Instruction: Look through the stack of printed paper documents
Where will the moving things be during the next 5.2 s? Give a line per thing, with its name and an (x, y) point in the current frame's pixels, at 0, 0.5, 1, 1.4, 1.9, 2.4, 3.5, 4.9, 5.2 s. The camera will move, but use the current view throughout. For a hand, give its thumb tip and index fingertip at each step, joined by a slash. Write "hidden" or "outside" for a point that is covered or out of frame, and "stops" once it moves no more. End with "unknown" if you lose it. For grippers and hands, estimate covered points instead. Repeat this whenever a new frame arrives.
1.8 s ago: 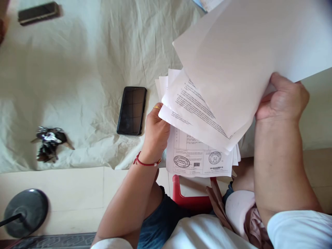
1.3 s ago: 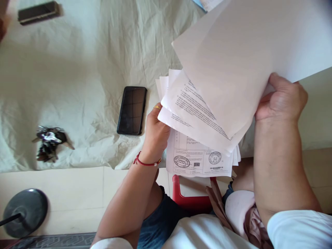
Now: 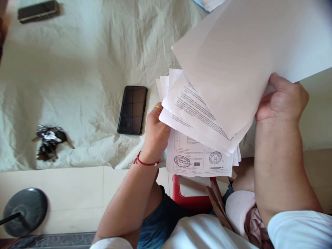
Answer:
stack of printed white paper documents: (220, 90) (220, 90) (220, 90) (220, 90) (220, 90) (220, 89) (221, 89) (221, 97) (223, 97)
right hand: (266, 80)/(278, 71) (266, 80)/(278, 71) (266, 80)/(277, 71) (266, 80)/(277, 71) (267, 80)/(277, 70) (270, 79)/(281, 73) (271, 80)/(282, 73) (276, 67)/(283, 68) (255, 81)/(263, 75)

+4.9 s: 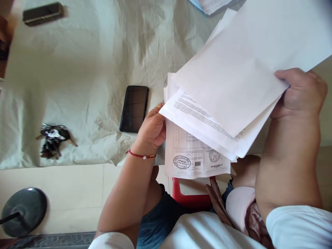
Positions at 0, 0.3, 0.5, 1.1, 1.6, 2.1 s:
stack of printed white paper documents: (220, 97) (223, 96) (221, 95) (217, 94) (218, 92) (212, 95)
left hand: (178, 110)/(171, 110) (175, 106)/(164, 110) (175, 105)/(165, 109) (172, 103)/(161, 106) (175, 104)/(170, 104) (176, 97)/(163, 111)
right hand: (273, 68)/(279, 70) (252, 82)/(261, 76) (243, 86)/(252, 68) (239, 89)/(244, 74) (237, 86)/(247, 72) (234, 89)/(239, 77)

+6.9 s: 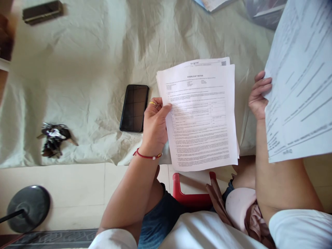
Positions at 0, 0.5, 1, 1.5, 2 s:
stack of printed white paper documents: (201, 114) (201, 114) (215, 104) (219, 96) (211, 100)
left hand: (174, 104)/(164, 105) (173, 105)/(163, 103) (173, 98)/(167, 100) (175, 104)/(170, 107) (172, 94)/(169, 108)

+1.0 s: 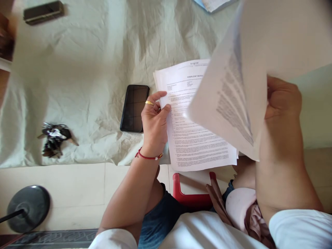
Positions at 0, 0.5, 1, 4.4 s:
stack of printed white paper documents: (215, 104) (219, 97) (211, 100) (213, 110)
left hand: (173, 99)/(167, 100) (175, 104)/(171, 107) stops
right hand: (256, 77)/(262, 78) (258, 76)/(272, 73) (229, 86)/(235, 80) (266, 84)/(273, 89)

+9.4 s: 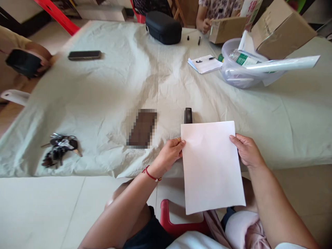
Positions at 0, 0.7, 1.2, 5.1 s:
stack of printed white paper documents: (212, 165) (218, 174) (212, 174) (207, 172)
left hand: (191, 140)/(184, 148) (180, 135)/(185, 133) (181, 135)/(185, 133) (181, 172)/(179, 183)

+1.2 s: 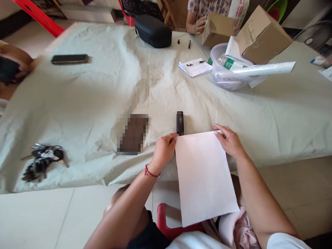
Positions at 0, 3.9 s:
left hand: (173, 139)/(178, 137) (175, 176)/(173, 187)
right hand: (215, 133)/(211, 127) (212, 140)/(210, 144)

